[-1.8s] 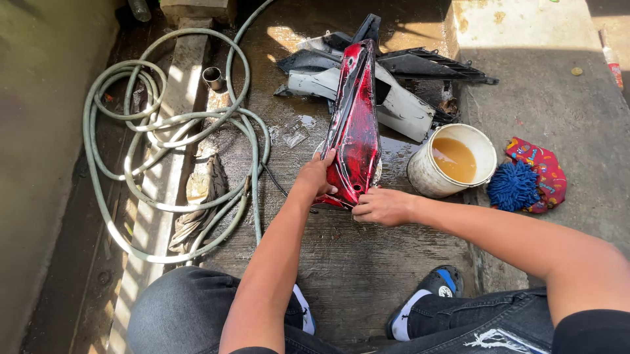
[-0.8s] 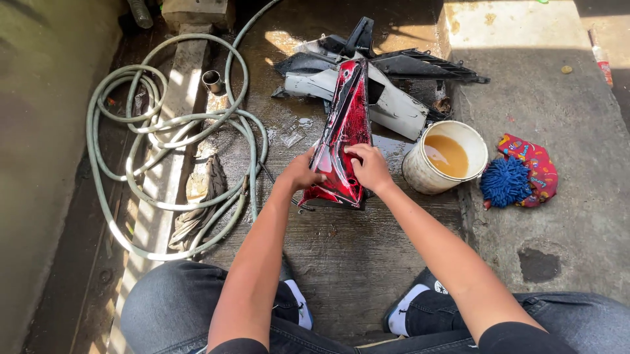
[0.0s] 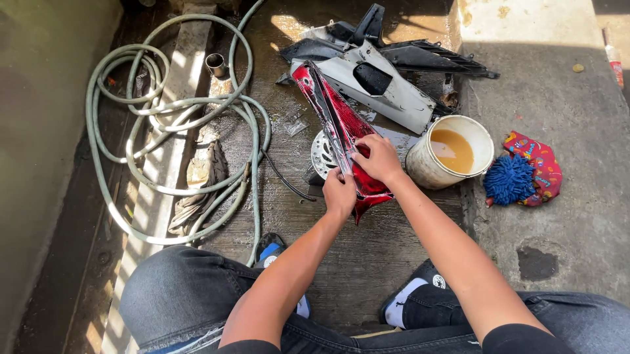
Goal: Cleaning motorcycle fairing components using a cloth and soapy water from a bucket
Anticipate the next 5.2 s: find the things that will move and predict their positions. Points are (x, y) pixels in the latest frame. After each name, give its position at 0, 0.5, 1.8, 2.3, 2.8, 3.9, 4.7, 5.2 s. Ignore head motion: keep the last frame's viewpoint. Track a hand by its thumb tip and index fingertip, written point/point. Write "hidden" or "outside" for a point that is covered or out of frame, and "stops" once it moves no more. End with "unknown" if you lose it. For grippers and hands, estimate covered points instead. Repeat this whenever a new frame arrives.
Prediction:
small reddish-brown scrubbing stick: hidden hidden hidden (497, 113) (504, 172) hidden (524, 170) (524, 170)
pale green garden hose: (167, 118) (167, 118) (167, 118) (167, 118) (167, 118) (180, 117) (149, 122) (154, 116)
left hand: (348, 173)/(344, 172) (350, 178)/(346, 184) (358, 181)/(348, 190) (324, 123)/(312, 133) (221, 151)/(207, 148) (254, 196)/(243, 191) (271, 155)/(268, 160) (270, 147)/(264, 150)
right hand: (354, 156)/(355, 144) (357, 169)/(356, 149) (365, 149)/(359, 140) (497, 106)/(493, 98) (508, 157)/(510, 153) (396, 94)/(390, 82) (282, 131)/(276, 139) (282, 139)/(278, 145)

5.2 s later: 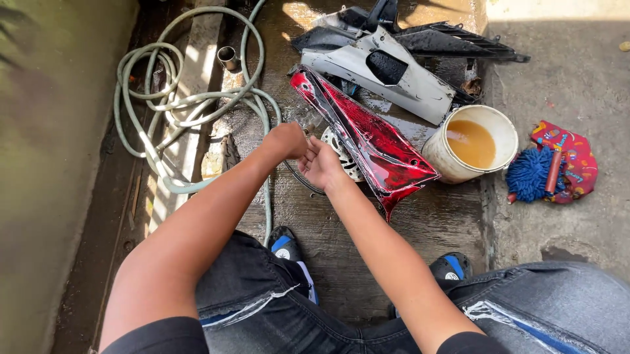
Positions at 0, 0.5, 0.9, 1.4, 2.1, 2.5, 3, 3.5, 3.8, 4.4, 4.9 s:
pale green garden hose: (190, 108) (201, 108) (203, 108) (202, 104) (206, 109) (205, 107) (208, 107) (207, 100) (205, 99) (207, 96) (202, 95)
left hand: (299, 143)/(293, 145) (300, 124)/(289, 128) (317, 141)/(310, 141) (353, 171)/(345, 164) (378, 180)/(361, 176) (361, 153)/(349, 150) (326, 133)/(317, 132) (334, 156)/(326, 160) (337, 148)/(329, 150) (300, 118)/(295, 119) (321, 145)/(317, 154)
right hand: (311, 135)/(307, 141) (317, 150)/(310, 145) (382, 122)/(380, 117) (461, 111)/(453, 107) (469, 118)/(461, 115) (470, 117)/(463, 115) (434, 120)/(427, 119) (355, 141)/(346, 148) (356, 138)/(345, 142) (333, 146)/(321, 146) (346, 134)/(336, 141)

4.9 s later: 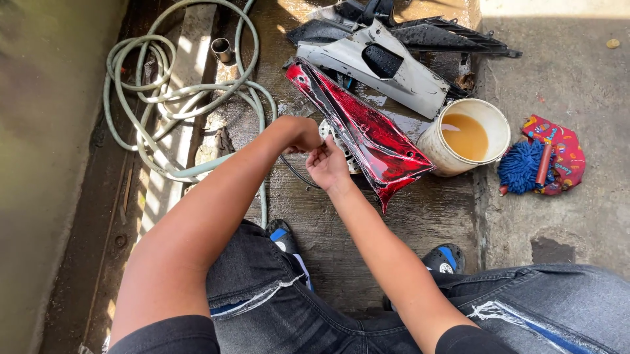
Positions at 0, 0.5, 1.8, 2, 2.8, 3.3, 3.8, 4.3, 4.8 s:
small reddish-brown scrubbing stick: (543, 163) (543, 163) (543, 163) (543, 163) (543, 163) (543, 163) (543, 163) (543, 163) (572, 165)
pale green garden hose: (183, 98) (184, 99) (189, 98) (190, 98) (180, 101) (190, 107) (182, 129) (193, 127) (193, 127)
left hand: (308, 145)/(303, 154) (303, 130)/(297, 132) (344, 163)/(329, 170) (349, 171)/(335, 179) (323, 138)/(310, 146) (269, 162)/(269, 145) (259, 176)/(254, 180) (282, 146)/(267, 139) (346, 147)/(321, 144)
right hand: (332, 133)/(322, 140) (322, 137)/(305, 141) (304, 164)/(297, 163) (307, 167)/(298, 165) (337, 126)/(329, 124) (318, 114)/(318, 126) (481, 104)/(474, 103) (574, 132)/(570, 125) (552, 164)/(559, 162)

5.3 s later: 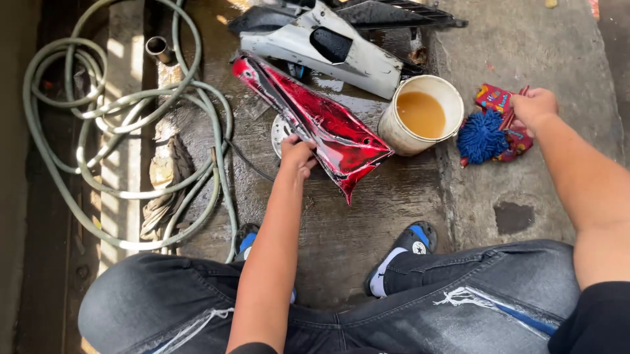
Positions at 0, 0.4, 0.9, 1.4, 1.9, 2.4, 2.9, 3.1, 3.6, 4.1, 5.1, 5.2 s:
red motorcycle fairing panel: (320, 126) (323, 117) (311, 105) (304, 130) (284, 129) (274, 129) (274, 134) (273, 132) (271, 132) (270, 131) stops
small reddish-brown scrubbing stick: (513, 109) (412, 130) (370, 142) (363, 124) (359, 114) (360, 135) hidden hidden hidden hidden hidden hidden
left hand: (311, 149)/(298, 140) (316, 146)/(305, 131) (320, 144)/(306, 128) (300, 143)/(287, 138) (285, 141)/(279, 145) (318, 154)/(317, 107) (322, 173)/(319, 113) (322, 166)/(316, 112) (331, 177)/(323, 115) (335, 169)/(329, 120) (338, 165)/(328, 123) (338, 164)/(328, 124)
right hand: (516, 103)/(518, 106) (408, 106)/(403, 103) (373, 124)/(366, 118) (365, 107)/(359, 101) (370, 113)/(371, 105) (367, 132)/(367, 123) (352, 131)/(335, 128) (356, 135)/(337, 132) (367, 140)/(341, 135) (366, 144)/(338, 144) (363, 133)/(335, 138) (371, 118)/(342, 119)

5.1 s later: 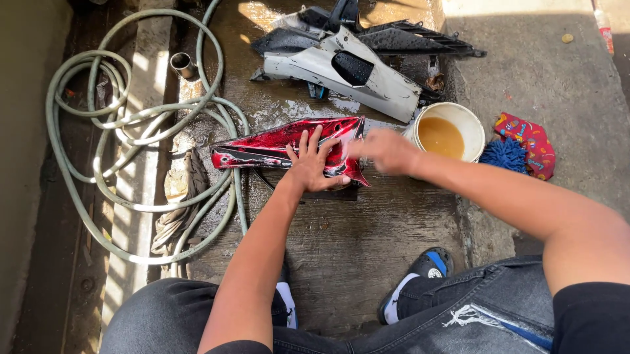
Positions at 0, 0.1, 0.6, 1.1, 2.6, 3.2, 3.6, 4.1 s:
left hand: (348, 181)/(337, 139) (348, 181)/(337, 140) (347, 187)/(337, 141) (344, 179)/(337, 141) (335, 159)/(338, 139) stops
right hand: (373, 150)/(345, 155) (381, 135)/(352, 135) (378, 154)/(348, 160) (369, 140)/(366, 152) (380, 170)/(355, 182) (383, 147)/(354, 154) (384, 142)/(355, 141) (379, 151)/(350, 153)

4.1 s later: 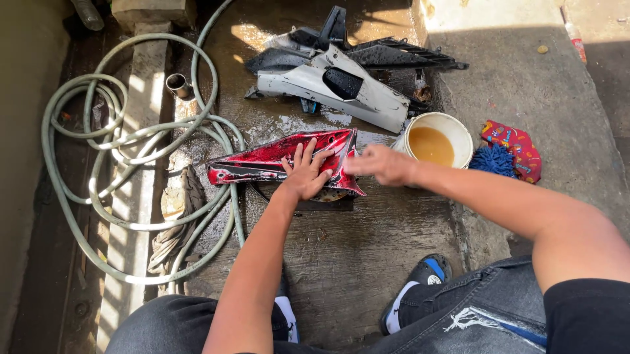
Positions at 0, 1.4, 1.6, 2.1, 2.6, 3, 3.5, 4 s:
right hand: (372, 160)/(344, 163) (374, 158)/(346, 155) (375, 149)/(344, 142) (367, 157)/(340, 157) (374, 170)/(348, 178) (383, 189)/(358, 192) (382, 183)/(360, 187) (371, 178)/(343, 181)

